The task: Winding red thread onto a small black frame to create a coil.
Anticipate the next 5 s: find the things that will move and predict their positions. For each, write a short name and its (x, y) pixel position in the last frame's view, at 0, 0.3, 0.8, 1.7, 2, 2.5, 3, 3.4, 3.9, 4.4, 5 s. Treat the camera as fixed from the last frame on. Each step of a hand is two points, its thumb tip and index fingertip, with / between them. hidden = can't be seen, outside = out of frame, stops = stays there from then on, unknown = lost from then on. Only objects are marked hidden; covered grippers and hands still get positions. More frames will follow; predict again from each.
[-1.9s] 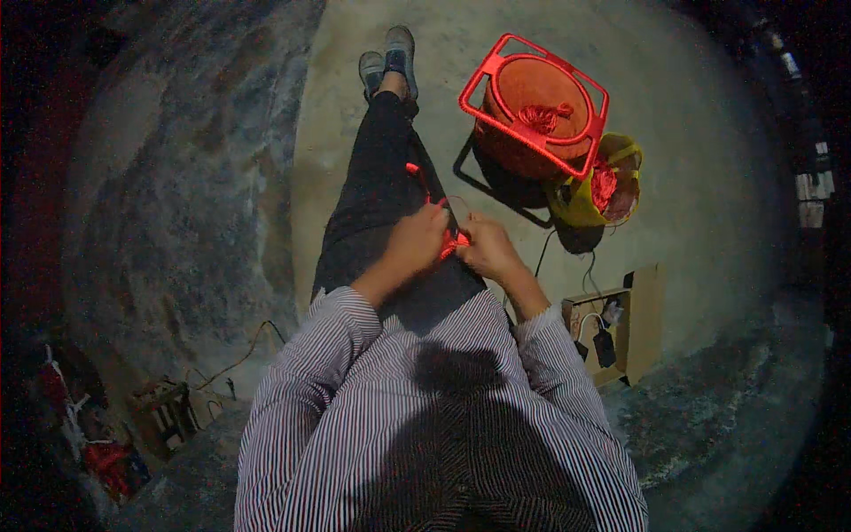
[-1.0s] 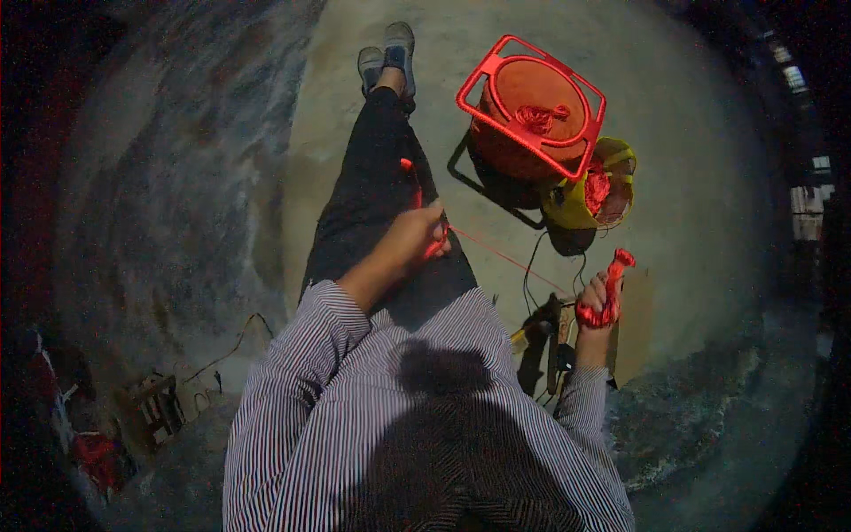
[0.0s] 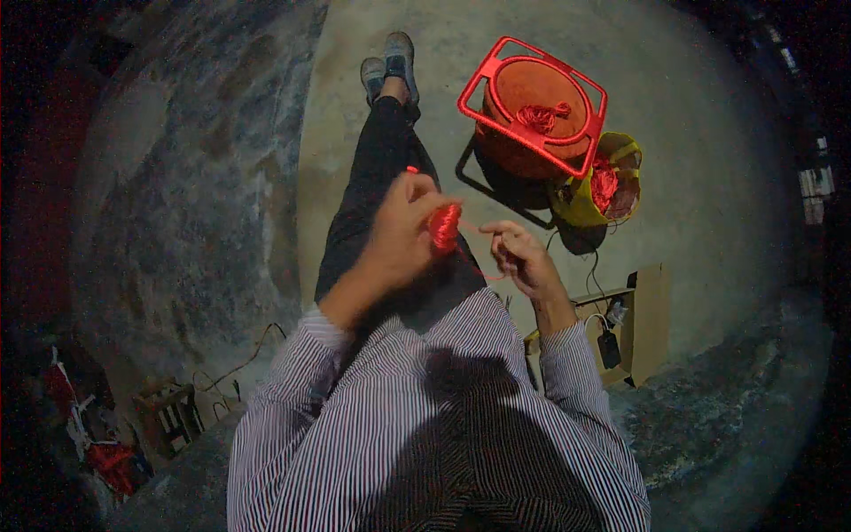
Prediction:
red thread bundle: (444, 226) (405, 226) (554, 342) (463, 240) (436, 227) (626, 257) (535, 294) (455, 222) (461, 224) (560, 332) (628, 398)
black frame partly wrapped in red thread: (428, 199) (433, 199) (434, 203) (434, 200) (431, 196) (433, 198) (433, 199) (433, 199) (433, 199) (433, 204) (422, 217)
left hand: (439, 222)/(447, 186) (431, 237)/(434, 208) (457, 254)/(447, 237) (437, 216)/(434, 219) (421, 192)/(420, 209) (440, 198)/(451, 229) (464, 246)/(445, 241) (446, 227)/(456, 196) (445, 230)/(438, 213) (459, 272)/(452, 258) (456, 247)/(441, 224)
right hand: (508, 235)/(485, 234) (451, 243)/(452, 217) (607, 331)/(577, 296) (468, 250)/(465, 229) (455, 235)/(458, 213) (647, 225)/(630, 211) (559, 274)/(533, 269) (516, 228)/(488, 227) (473, 240)/(475, 222) (591, 303)/(571, 276) (559, 323)/(566, 316)

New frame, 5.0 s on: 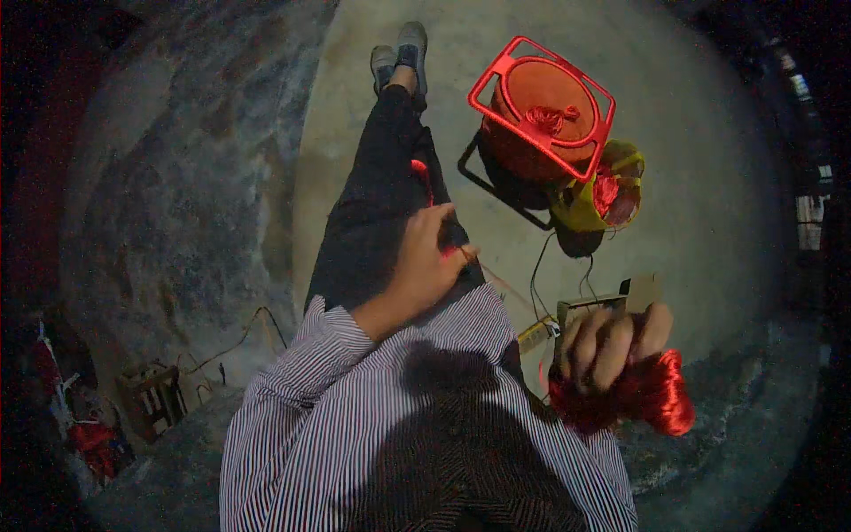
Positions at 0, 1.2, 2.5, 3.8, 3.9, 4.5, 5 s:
red thread bundle: (628, 396) (555, 224) (501, 249) (630, 284) (665, 307) (531, 269) (559, 306)
black frame partly wrapped in red thread: (433, 196) (442, 206) (476, 221) (444, 194) (452, 184) (468, 169) (473, 163)
left hand: (463, 230)/(451, 206) (447, 226)/(431, 232) (499, 290)/(499, 262) (459, 258)/(456, 261) (466, 263)/(461, 261) (467, 259)/(467, 246) (497, 227)/(496, 205)
right hand: (562, 316)/(569, 309) (566, 197)/(556, 188) (503, 257)/(491, 227) (659, 293)/(648, 261) (697, 313)/(688, 282) (514, 266)/(517, 263) (552, 321)/(536, 308)

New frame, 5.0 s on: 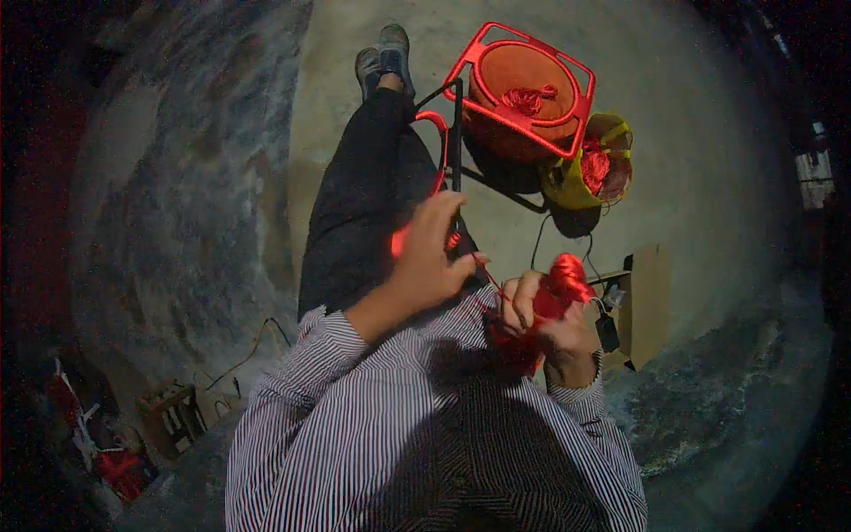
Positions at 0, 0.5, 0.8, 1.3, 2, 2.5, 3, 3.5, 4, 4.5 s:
red thread bundle: (543, 306) (462, 235) (458, 225) (641, 268) (520, 298) (488, 300) (456, 225) (562, 336) (618, 312) (494, 304)
left hand: (476, 229)/(471, 207) (448, 207)/(447, 201) (440, 183)/(437, 193) (450, 213)/(446, 214) (460, 254)/(449, 231) (496, 308)/(498, 272) (429, 232)/(442, 205) (437, 231)/(427, 178) (451, 245)/(434, 188) (452, 256)/(433, 187)
right hand: (536, 324)/(520, 310) (463, 240)/(460, 218) (473, 240)/(485, 209) (657, 251)/(648, 242) (511, 295)/(508, 289) (519, 260)/(483, 256) (456, 237)/(459, 206) (609, 303)/(592, 279) (641, 272)/(640, 257) (475, 295)/(486, 276)

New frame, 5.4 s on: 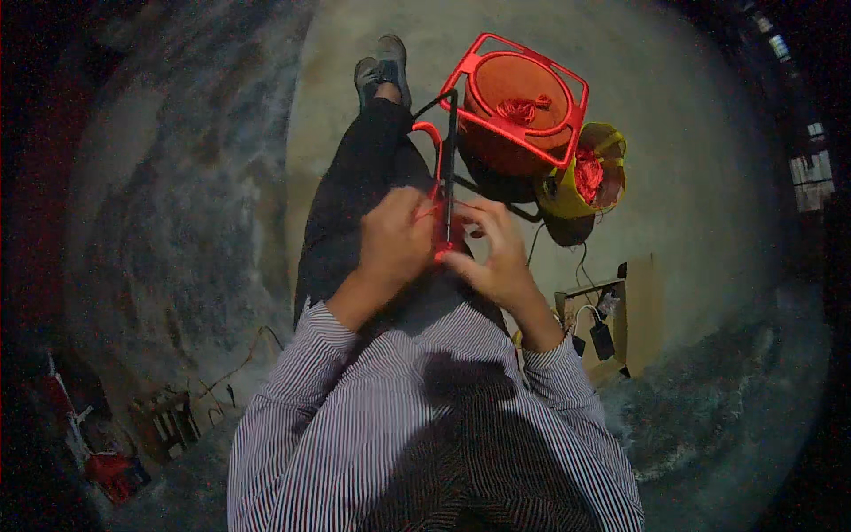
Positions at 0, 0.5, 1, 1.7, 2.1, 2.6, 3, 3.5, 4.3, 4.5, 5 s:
red thread bundle: (445, 231) (667, 269) (561, 290) (455, 226) (528, 250) (627, 395) (496, 248) (450, 235) (441, 233) (448, 226) (552, 226)
left hand: (424, 207)/(421, 209) (441, 216)/(440, 227) (454, 247)/(446, 229) (434, 236)/(440, 205) (437, 233)/(430, 194) (440, 232)/(433, 186) (426, 207)/(423, 210) (425, 206)/(422, 208) (431, 200)/(428, 215) (398, 197)/(399, 209) (441, 223)/(438, 229)
right hand: (457, 250)/(464, 221) (676, 267)/(655, 240) (579, 283)/(562, 273) (457, 239)/(461, 210) (557, 247)/(556, 216) (674, 367)/(638, 365) (512, 257)/(509, 232) (443, 242)/(451, 220) (446, 237)/(444, 214) (443, 238)/(443, 211) (612, 191)/(579, 175)

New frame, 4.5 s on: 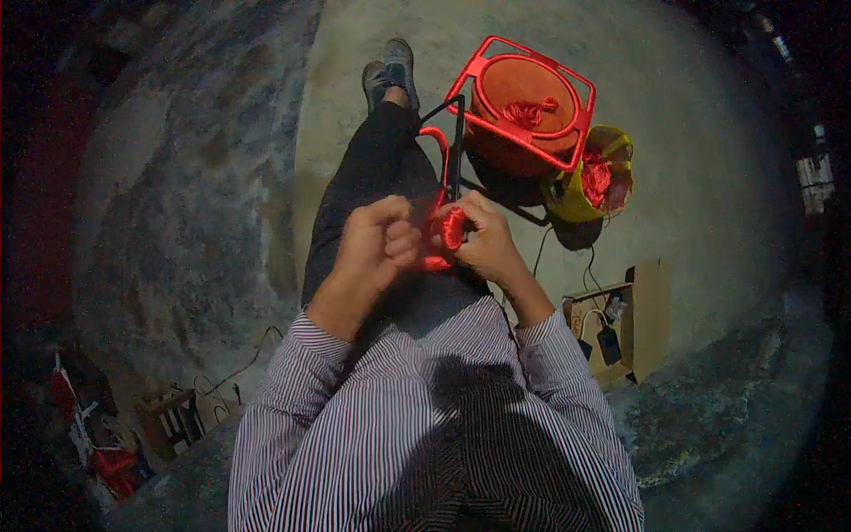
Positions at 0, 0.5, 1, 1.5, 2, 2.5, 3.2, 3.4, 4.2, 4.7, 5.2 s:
red thread bundle: (451, 229) (555, 229) (491, 270) (530, 298) (456, 235) (399, 235) (573, 240) (666, 285) (527, 301) (461, 263) (531, 239)
left hand: (399, 200)/(400, 213) (444, 226)/(440, 232) (447, 222)/(462, 231) (448, 238)/(459, 236) (463, 230)/(467, 210) (408, 238)/(416, 214) (438, 228)/(436, 195) (444, 242)/(439, 199) (450, 255)/(445, 200) (430, 236)/(426, 239) (437, 209)/(442, 223)
right hand: (446, 242)/(445, 214) (616, 191)/(583, 176) (465, 250)/(466, 248) (529, 265)/(530, 272) (486, 268)/(467, 250) (451, 242)/(453, 223) (618, 273)/(611, 235) (686, 293)/(679, 253) (504, 306)/(509, 302) (477, 274)/(476, 248) (527, 259)/(528, 230)

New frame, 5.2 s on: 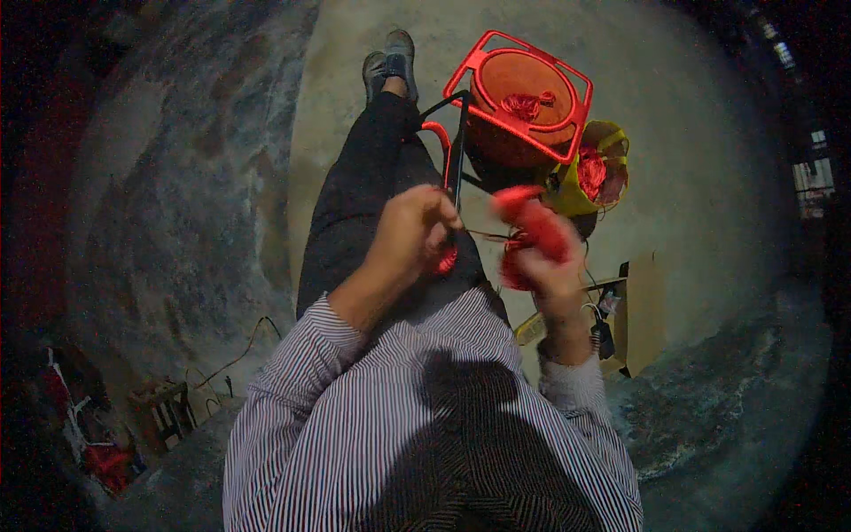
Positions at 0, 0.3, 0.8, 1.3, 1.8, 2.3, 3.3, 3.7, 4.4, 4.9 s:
red thread bundle: (532, 233) (716, 329) (584, 280) (404, 229) (436, 244) (510, 224) (667, 369) (451, 256) (655, 293) (585, 288)
left hand: (439, 203)/(444, 217) (442, 222)/(444, 234) (455, 257)/(449, 242) (402, 224)/(412, 193) (422, 250)/(422, 227) (441, 236)/(437, 204) (457, 226)/(456, 219) (424, 231)/(425, 232) (447, 221)/(450, 232) (486, 276)/(482, 252)
right hand: (528, 252)/(529, 223) (728, 322)/(720, 325) (607, 282)/(581, 267) (505, 256)/(486, 249) (463, 262)/(456, 231) (521, 244)/(520, 221) (688, 354)/(679, 323) (458, 258)/(459, 239) (686, 274)/(666, 266) (617, 288)/(593, 247)

